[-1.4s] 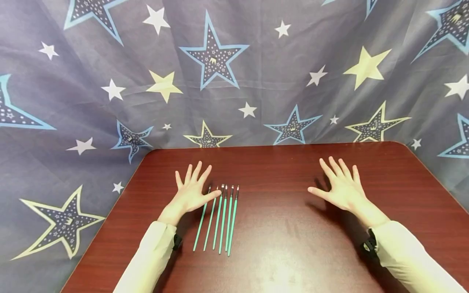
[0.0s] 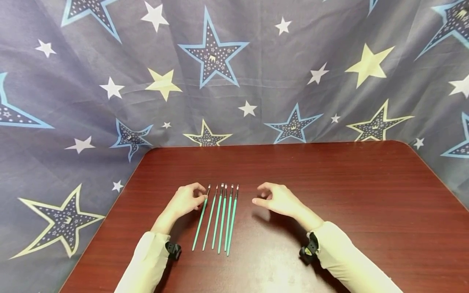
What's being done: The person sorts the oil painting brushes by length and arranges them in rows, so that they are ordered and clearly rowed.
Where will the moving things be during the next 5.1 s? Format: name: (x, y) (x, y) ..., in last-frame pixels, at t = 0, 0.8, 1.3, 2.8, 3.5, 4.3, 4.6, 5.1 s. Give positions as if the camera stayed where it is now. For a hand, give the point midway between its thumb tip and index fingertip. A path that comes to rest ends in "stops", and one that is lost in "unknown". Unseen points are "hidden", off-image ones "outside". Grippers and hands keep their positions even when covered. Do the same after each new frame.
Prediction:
long teal paintbrush: (233, 220) (233, 220) (233, 220) (240, 221) (249, 210) (272, 193) (285, 189) (306, 180)
left hand: (203, 194) (202, 200) stops
right hand: (251, 194) (233, 203) (230, 204) (234, 205) (242, 197) (266, 183) (278, 177) (299, 169)

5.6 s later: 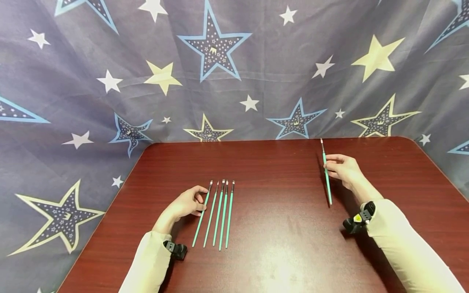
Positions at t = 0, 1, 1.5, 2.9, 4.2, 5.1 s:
long teal paintbrush: (326, 171) (348, 167) (355, 168) stops
right hand: (319, 160) (340, 157) (347, 159) (346, 161) (307, 161) (264, 181)

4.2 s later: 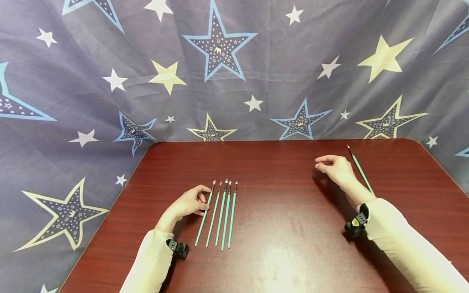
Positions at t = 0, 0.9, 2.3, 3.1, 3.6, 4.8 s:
short teal paintbrush: (233, 215) (233, 215) (233, 214) (242, 214) (245, 214) (264, 191)
right hand: (311, 163) (268, 182) (229, 202) (236, 201) (238, 202) (255, 181)

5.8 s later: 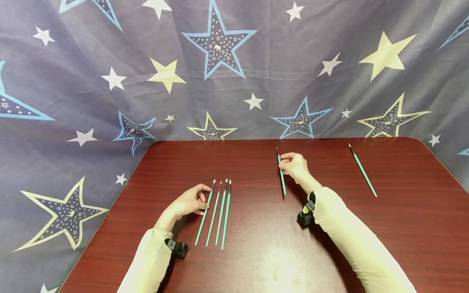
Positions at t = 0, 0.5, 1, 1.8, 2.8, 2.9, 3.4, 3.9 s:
right hand: (275, 161) (281, 157) (283, 158) (282, 159) (275, 163) (271, 164) (249, 180) (233, 195)

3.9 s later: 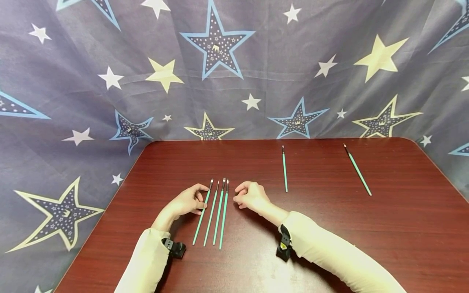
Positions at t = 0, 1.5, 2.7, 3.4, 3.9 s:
long teal paintbrush: (224, 214) (228, 214) (233, 214) (238, 208) (246, 199)
right hand: (230, 195) (224, 200) (223, 201) (229, 195) (238, 187)

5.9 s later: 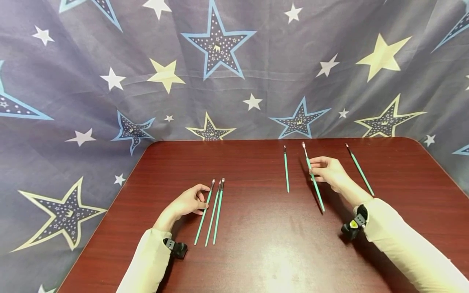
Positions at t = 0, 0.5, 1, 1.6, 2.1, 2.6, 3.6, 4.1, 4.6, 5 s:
long teal paintbrush: (314, 177) (330, 171) (339, 168) (347, 166) (352, 168) (351, 168) (350, 170) stops
right hand: (304, 165) (321, 160) (330, 157) (338, 156) (342, 160) (341, 161) (341, 161) (339, 159) (318, 161) (302, 165)

